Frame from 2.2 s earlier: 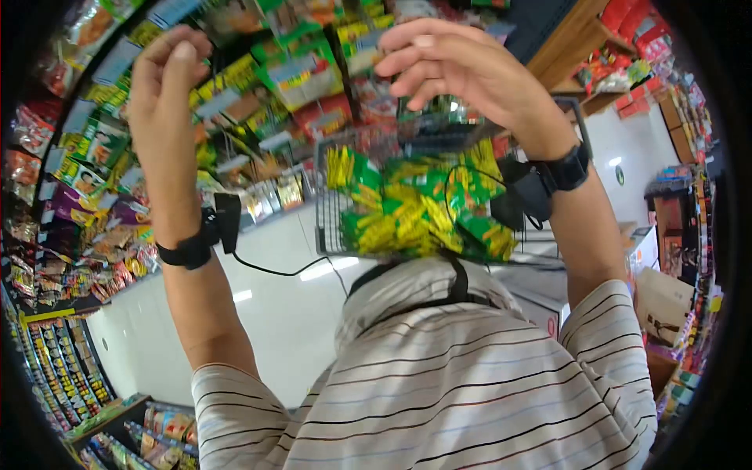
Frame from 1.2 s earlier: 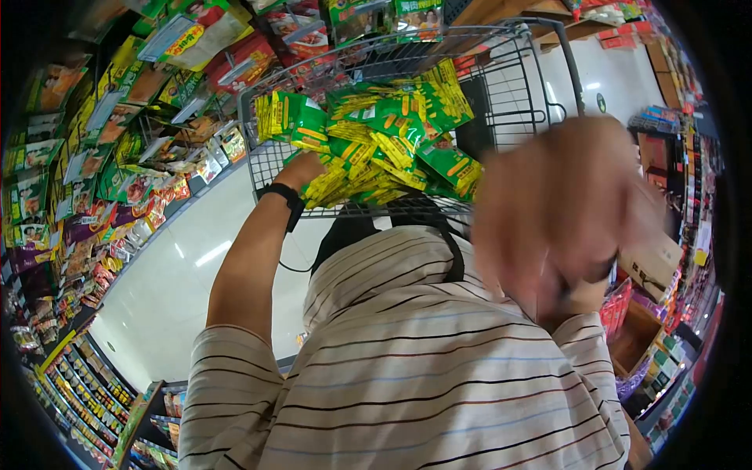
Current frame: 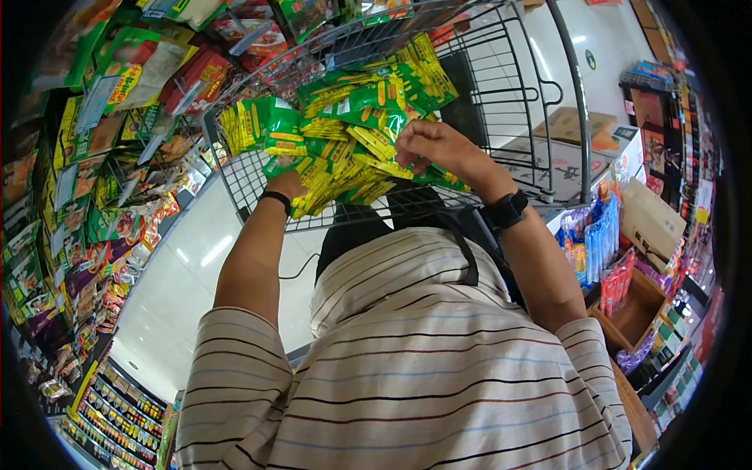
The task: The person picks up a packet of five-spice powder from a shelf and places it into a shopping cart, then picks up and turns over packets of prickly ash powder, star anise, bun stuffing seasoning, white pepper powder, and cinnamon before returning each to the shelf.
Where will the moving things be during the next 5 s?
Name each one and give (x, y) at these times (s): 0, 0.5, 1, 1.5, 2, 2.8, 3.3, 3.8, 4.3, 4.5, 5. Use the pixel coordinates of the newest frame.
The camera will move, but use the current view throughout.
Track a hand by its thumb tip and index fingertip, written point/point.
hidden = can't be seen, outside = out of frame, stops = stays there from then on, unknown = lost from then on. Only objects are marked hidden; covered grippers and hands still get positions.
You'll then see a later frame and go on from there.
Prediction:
white pepper powder packet: hidden (286, 173) (302, 183) (277, 171) (250, 161) (190, 120) (114, 128) hidden hidden hidden hidden
left hand: (307, 191)/(294, 183) (310, 195)/(300, 193) (300, 186)/(298, 175) (216, 162)/(234, 148) (228, 192)/(241, 169) (200, 186)/(200, 145) (130, 198)/(124, 161) unknown
right hand: (403, 139)/(402, 150) (392, 139)/(390, 148) (363, 144)/(359, 143) (292, 144)/(282, 143) (269, 110)/(252, 121) (238, 123)/(221, 115) (181, 153)/(164, 130) unknown

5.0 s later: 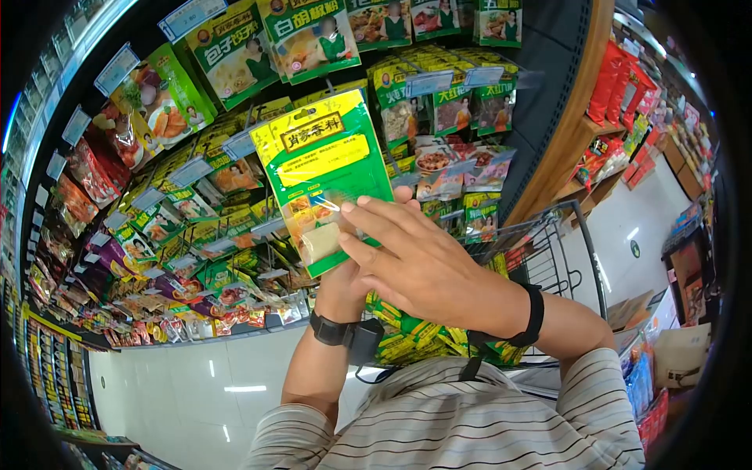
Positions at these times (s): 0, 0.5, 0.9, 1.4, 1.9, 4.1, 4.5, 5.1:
white pepper powder packet: (325, 179) (315, 165) (288, 139) (265, 88) (249, 85) hidden hidden hidden
left hand: (340, 208)/(383, 186) (331, 207)/(377, 177) (299, 167)/(335, 146) (231, 117)/(242, 116) (214, 113)/(218, 109) unknown
right hand: (377, 285)/(350, 240) (372, 271)/(344, 229) (343, 230)/(312, 191) (350, 77)/(343, 73) (453, 168)/(448, 171) unknown

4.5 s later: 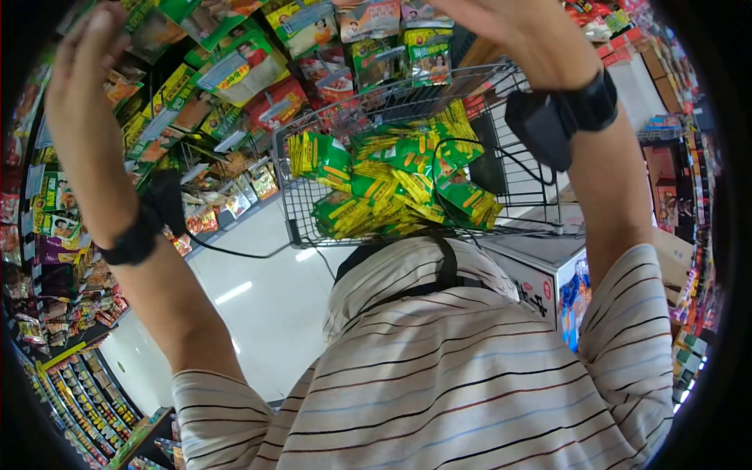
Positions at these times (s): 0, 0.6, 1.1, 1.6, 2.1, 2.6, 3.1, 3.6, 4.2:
star anise packet: hidden hidden hidden hidden (373, 135) (391, 128) (402, 111) (382, 112) (386, 84)
left hand: (120, 27)/(130, 14) (332, 162)/(333, 161) (369, 146)/(365, 136) (369, 141)/(363, 134) (370, 144)/(364, 134) (391, 132)/(390, 130) (372, 93)/(372, 94) (333, 85)/(338, 85) (351, 103)/(352, 95)
right hand: outside (482, 103)/(464, 104) (505, 126)/(493, 127) (517, 133)/(505, 133) (517, 136)/(505, 137) (521, 142)/(510, 142) (489, 124)/(480, 121) (422, 123)/(412, 120) (433, 101)/(421, 104)

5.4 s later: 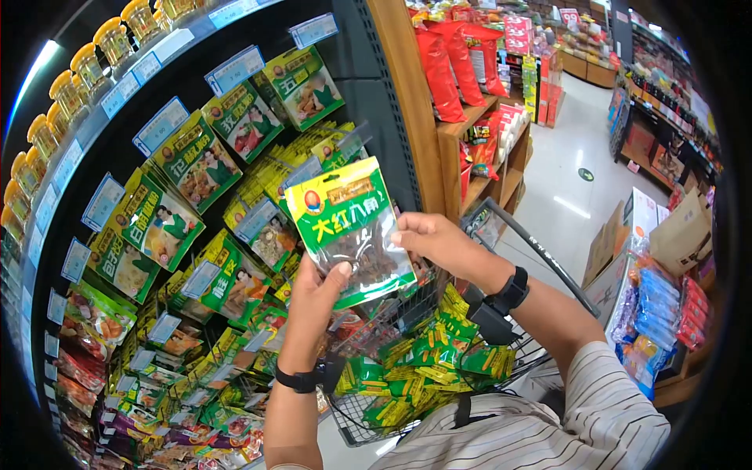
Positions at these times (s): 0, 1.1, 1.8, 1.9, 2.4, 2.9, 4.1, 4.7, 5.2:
star anise packet: (351, 233) (397, 267) (375, 271) (375, 273) (374, 280) (372, 282) (364, 276) (396, 244) (373, 235)
left hand: (347, 263)/(339, 242) (396, 291)/(388, 276) (383, 296)/(401, 281) (378, 293)/(404, 279) (381, 296)/(409, 287) (374, 295)/(409, 285) (376, 306)/(381, 293) (376, 253)/(364, 238) (347, 238)/(351, 231)
right hand: (392, 238)/(394, 246) (432, 271)/(433, 277) (405, 341)/(392, 319) (405, 346)/(393, 325) (405, 359)/(394, 341) (403, 359)/(390, 342) (410, 313)/(403, 284) (407, 248)/(393, 240) (382, 161)/(377, 159)

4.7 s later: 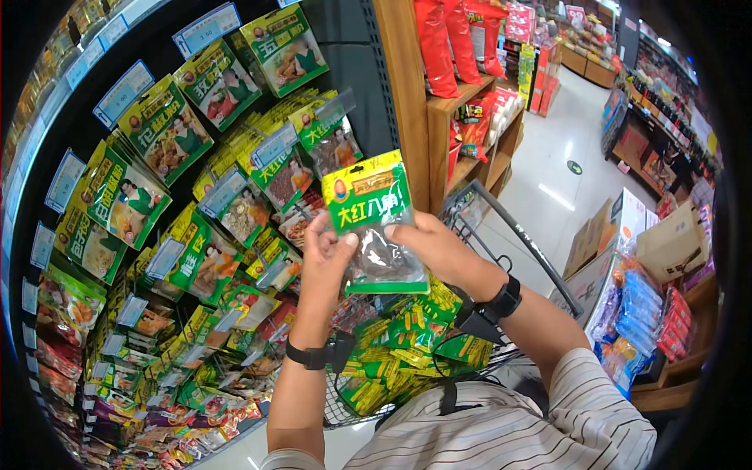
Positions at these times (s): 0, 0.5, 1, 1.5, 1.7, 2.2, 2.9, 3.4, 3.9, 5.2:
star anise packet: (375, 226) (349, 212) (339, 201) (346, 158) (345, 150) (340, 146) hidden hidden hidden hidden
left hand: (352, 235)/(340, 217) (321, 215)/(326, 208) (318, 202)/(322, 196) (327, 159)/(332, 169) (327, 151)/(332, 157) (320, 145)/(317, 149) (328, 217)/(322, 207) (304, 396)/(311, 392) (276, 416)/(280, 412) (344, 365)/(341, 354)
right hand: (387, 231)/(371, 221) (365, 132)/(360, 130) (363, 98)/(358, 105) (358, 77)/(354, 75) (360, 78)/(354, 76) (363, 85)/(356, 82) (416, 191)/(400, 189) (403, 324)/(399, 329) (387, 327)/(387, 325) (388, 297)/(388, 295)

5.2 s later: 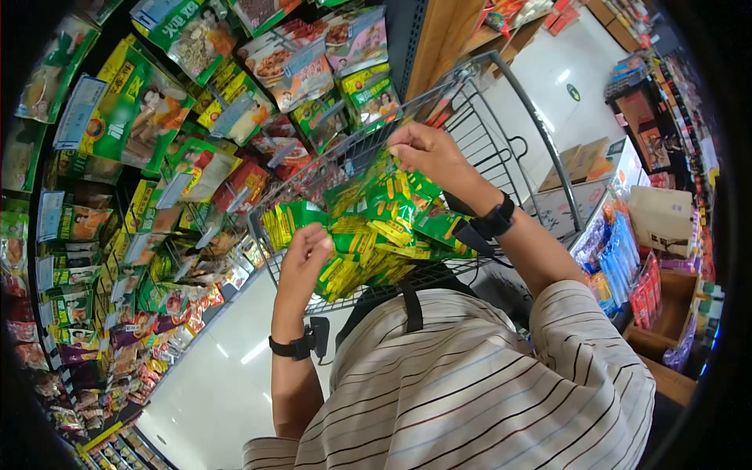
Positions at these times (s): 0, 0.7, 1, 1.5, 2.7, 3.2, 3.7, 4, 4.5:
star anise packet: (367, 179) (352, 207) (308, 180) (300, 163) (294, 190) (305, 191) (316, 188) (322, 182) (321, 157)
left hand: (328, 242)/(322, 226) (294, 230)/(303, 217) (256, 234)/(265, 221) (267, 232)/(276, 207) (253, 213)/(271, 193) (258, 201)/(278, 181) (265, 197)/(283, 175) (281, 193)/(296, 170) (314, 173)/(310, 152)
right hand: (396, 150)/(393, 147) (423, 142)/(412, 139) (414, 151)/(403, 143) (339, 226)/(330, 216) (361, 242)/(351, 237) (374, 239)/(365, 235) (381, 232)/(374, 225) (392, 230)/(393, 226) (404, 205)/(393, 205)

